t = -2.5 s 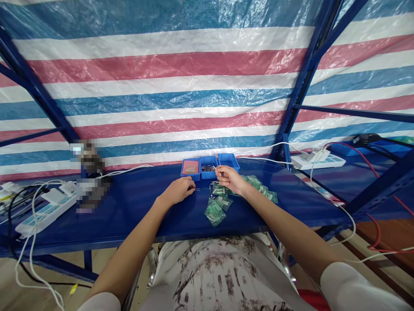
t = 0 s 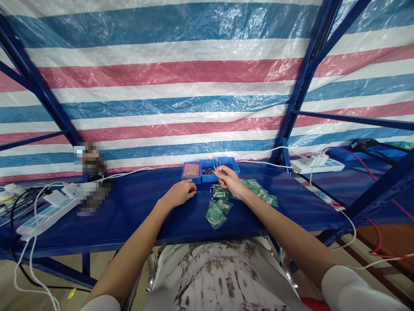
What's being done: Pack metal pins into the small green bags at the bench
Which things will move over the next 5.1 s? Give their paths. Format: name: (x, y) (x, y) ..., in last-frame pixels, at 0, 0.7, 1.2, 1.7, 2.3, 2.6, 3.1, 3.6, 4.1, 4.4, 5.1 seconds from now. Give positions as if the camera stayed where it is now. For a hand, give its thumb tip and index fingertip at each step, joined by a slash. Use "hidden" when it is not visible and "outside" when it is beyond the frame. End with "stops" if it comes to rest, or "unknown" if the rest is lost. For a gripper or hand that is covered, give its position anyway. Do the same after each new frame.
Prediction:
small metal pin: (215, 169) (211, 171) (214, 171) (211, 173) (213, 169) (212, 171) (207, 190) hidden hidden hidden hidden
right hand: (214, 172)/(218, 174) (213, 173)/(213, 177) (213, 173)/(216, 175) (212, 175)/(215, 175) (214, 169)/(219, 177) (214, 171)/(213, 172) (209, 191)/(214, 192) (205, 196)/(213, 193) (209, 192)/(215, 194) (209, 193)/(215, 194) (212, 180)/(210, 182)

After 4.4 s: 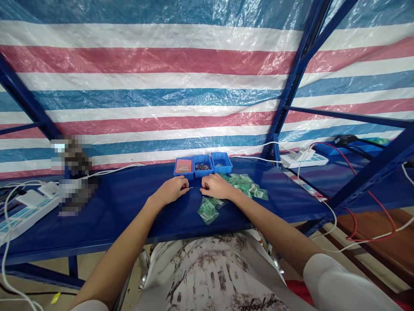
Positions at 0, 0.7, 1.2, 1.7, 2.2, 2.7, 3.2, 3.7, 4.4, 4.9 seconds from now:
right hand: (202, 189)/(207, 189) (204, 176)/(203, 178) (207, 170)/(205, 175) (206, 170)/(210, 171) (204, 172)/(211, 174) (209, 164)/(209, 171) (206, 167)/(209, 170) stops

